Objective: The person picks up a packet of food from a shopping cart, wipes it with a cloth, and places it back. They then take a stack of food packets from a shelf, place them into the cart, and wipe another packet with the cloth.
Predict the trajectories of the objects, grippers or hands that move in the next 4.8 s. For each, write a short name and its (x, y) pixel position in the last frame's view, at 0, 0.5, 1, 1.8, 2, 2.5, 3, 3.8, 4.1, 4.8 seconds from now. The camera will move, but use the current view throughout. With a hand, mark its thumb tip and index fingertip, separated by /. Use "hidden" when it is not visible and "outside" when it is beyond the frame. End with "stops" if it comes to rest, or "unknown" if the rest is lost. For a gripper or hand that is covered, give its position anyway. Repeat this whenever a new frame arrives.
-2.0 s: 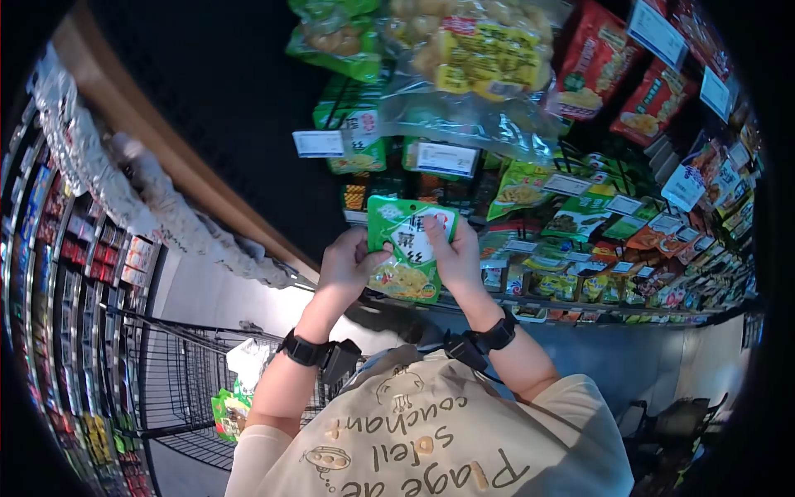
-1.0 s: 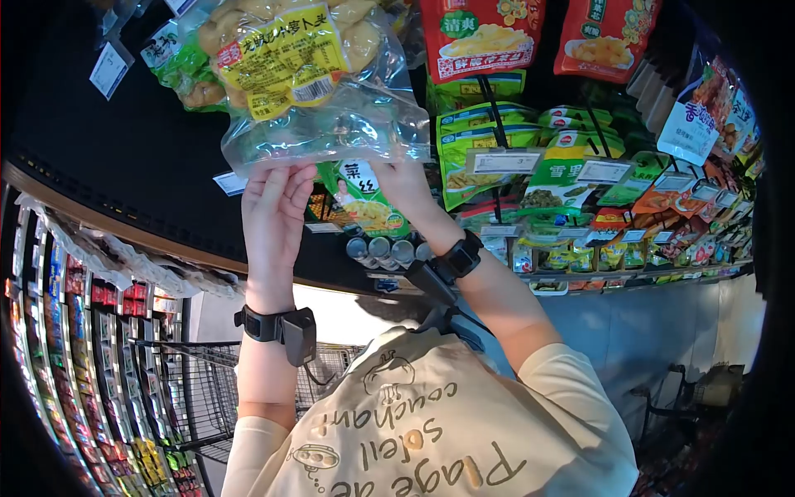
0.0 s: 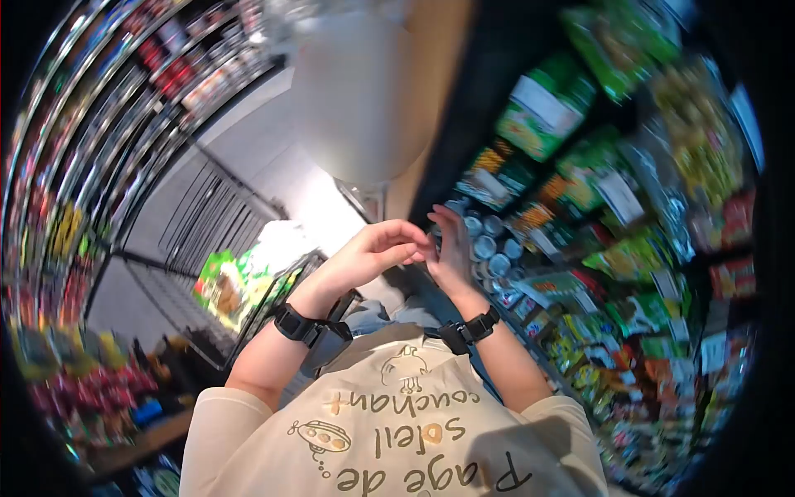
green pickled vegetable packet: (255, 270) (255, 270) (261, 273) (192, 236) (181, 274) (190, 275) (200, 291) (450, 250) (546, 264) (590, 220)
white cloth: (284, 244) (284, 244) (289, 244) (254, 277) (256, 225) (221, 310) (275, 251) (292, 243) stops
left hand: (414, 249)/(425, 244) (233, 273)/(230, 269) (248, 275)/(240, 276) (172, 245)/(176, 231) (158, 258)/(190, 228) (165, 266)/(197, 229) (172, 280)/(207, 247) (425, 216)/(434, 198) (582, 221)/(593, 194) (628, 189)/(634, 175)
right hand: (433, 238)/(435, 217) (280, 268)/(262, 242) (292, 249)/(282, 238) (256, 276)/(237, 262) (255, 234)/(248, 210) (240, 321)/(211, 308) (289, 272)/(260, 258) (484, 241)/(477, 235) (572, 256)/(566, 249) (616, 207)/(614, 200)

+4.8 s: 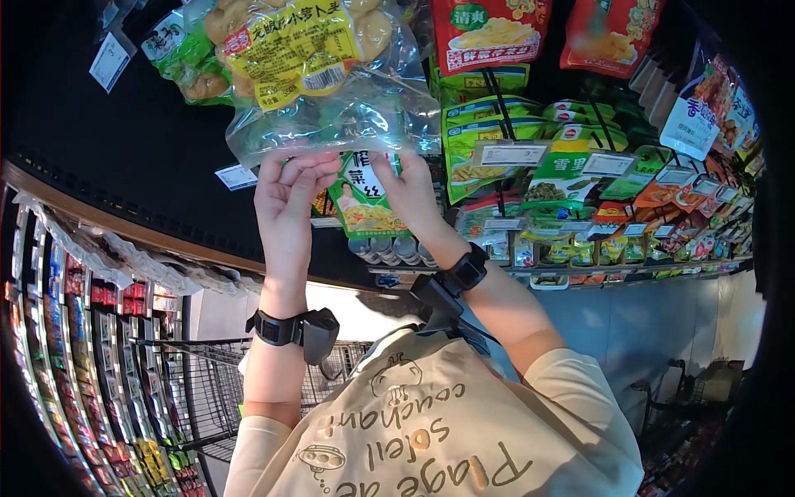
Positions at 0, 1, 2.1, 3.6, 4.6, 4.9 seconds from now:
green pickled vegetable packet: (370, 191) hidden (353, 155) stops
green pickled vegetable packet: (222, 412) (222, 412) (222, 412) (198, 400) (205, 441) (214, 442)
white cloth: (249, 371) (249, 371) (249, 371) (211, 410) (247, 410) (243, 377)
left hand: (309, 167)/(306, 145) (308, 174)/(308, 151) (241, 393)/(240, 388) (200, 414)/(199, 409) (192, 446)/(198, 424) (200, 446)/(208, 424)
right hand: (373, 158)/(374, 149) (373, 135)/(381, 121) (257, 372)/(240, 363) (229, 419)/(211, 422) (251, 412)/(236, 410) (258, 386)/(238, 390)

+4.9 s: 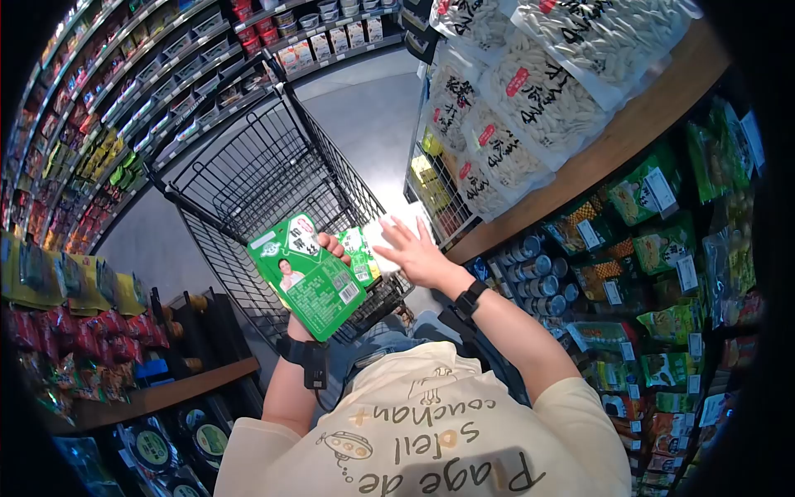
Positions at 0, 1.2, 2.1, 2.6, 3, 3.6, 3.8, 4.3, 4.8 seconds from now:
green pickled vegetable packet: (306, 275) (627, 318) (646, 271) (637, 192) stops
green pickled vegetable packet: (356, 255) (356, 255) (356, 255) (356, 255) (356, 255) (356, 255) (356, 255) (329, 226) (304, 215)
white cloth: (396, 237) (410, 240) (410, 240) (410, 240) (410, 240) (391, 239) (391, 247) (399, 208) (345, 253)
left hand: (285, 264)/(322, 245) (658, 291)/(667, 275) (694, 280)/(703, 263) (661, 293)/(671, 279) (520, 255)/(527, 239) (334, 259)/(330, 255) (340, 261)/(333, 261) (323, 224)/(322, 220) (285, 234)/(288, 223)
right hand: (405, 263)/(379, 242) (642, 319)/(635, 313) (679, 275)/(673, 269) (651, 291)/(670, 290) (539, 269)/(551, 245) (399, 268)/(388, 245) (414, 265)/(393, 250) (401, 224)/(396, 202) (362, 288)/(335, 264)

